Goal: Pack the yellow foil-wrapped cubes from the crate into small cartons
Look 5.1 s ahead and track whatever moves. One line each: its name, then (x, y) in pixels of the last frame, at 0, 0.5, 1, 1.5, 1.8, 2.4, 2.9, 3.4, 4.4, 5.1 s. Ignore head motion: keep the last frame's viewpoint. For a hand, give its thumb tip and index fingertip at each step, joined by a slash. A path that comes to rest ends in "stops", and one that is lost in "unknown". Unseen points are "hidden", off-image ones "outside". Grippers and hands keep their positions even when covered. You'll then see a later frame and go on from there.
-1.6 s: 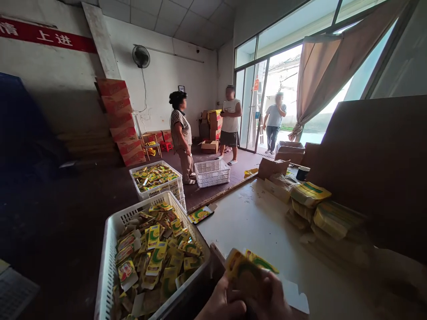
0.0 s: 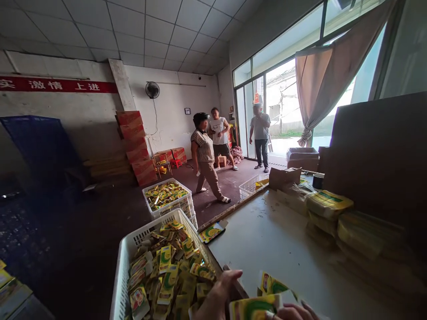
small yellow-green carton: (259, 308) (253, 318) outside outside (193, 288) hidden hidden hidden hidden hidden
small yellow-green carton: hidden (285, 299) (285, 299) (285, 299) (285, 299) (280, 294) (233, 292) (245, 295) (257, 313) outside

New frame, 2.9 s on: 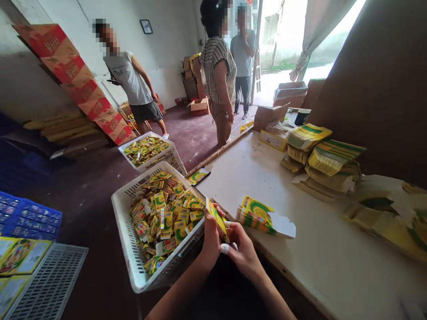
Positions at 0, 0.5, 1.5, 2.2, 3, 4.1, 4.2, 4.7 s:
small yellow-green carton: (218, 220) (228, 220) (238, 228) (234, 242) hidden hidden hidden hidden
small yellow-green carton: (263, 214) (263, 214) (263, 214) (263, 214) (263, 214) (226, 220) (233, 227) (238, 231)
left hand: (204, 216)/(225, 210) (218, 217)/(220, 212) (235, 253)/(235, 225) (231, 258)/(233, 221) (202, 229)/(200, 211) (225, 225)/(228, 223) (213, 233)/(223, 211) (239, 252)/(232, 219)
right hand: (221, 240)/(224, 230) (245, 228)/(240, 230) (233, 237)/(225, 219) (234, 253)/(226, 225) (269, 223)/(264, 217) (242, 231)/(241, 236) (247, 230)/(244, 234) (246, 232)/(246, 212)

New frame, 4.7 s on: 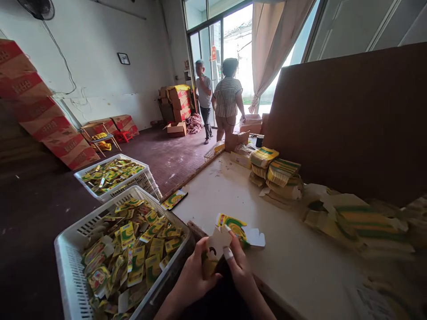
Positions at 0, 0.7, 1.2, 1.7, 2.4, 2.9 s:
small yellow-green carton: (215, 251) (209, 261) (210, 261) hidden hidden hidden
small yellow-green carton: (238, 228) (238, 228) (238, 228) (238, 228) (198, 245) (207, 256)
left hand: (218, 275)/(209, 240) (213, 278)/(207, 246) (208, 279)/(207, 237) (188, 256)/(184, 234) (193, 253)/(205, 235) (198, 282)/(200, 229)
right hand: (223, 250)/(222, 230) (212, 269)/(204, 268) (215, 270)/(209, 242) (246, 238)/(242, 228) (205, 263)/(205, 254) (218, 254)/(215, 262)

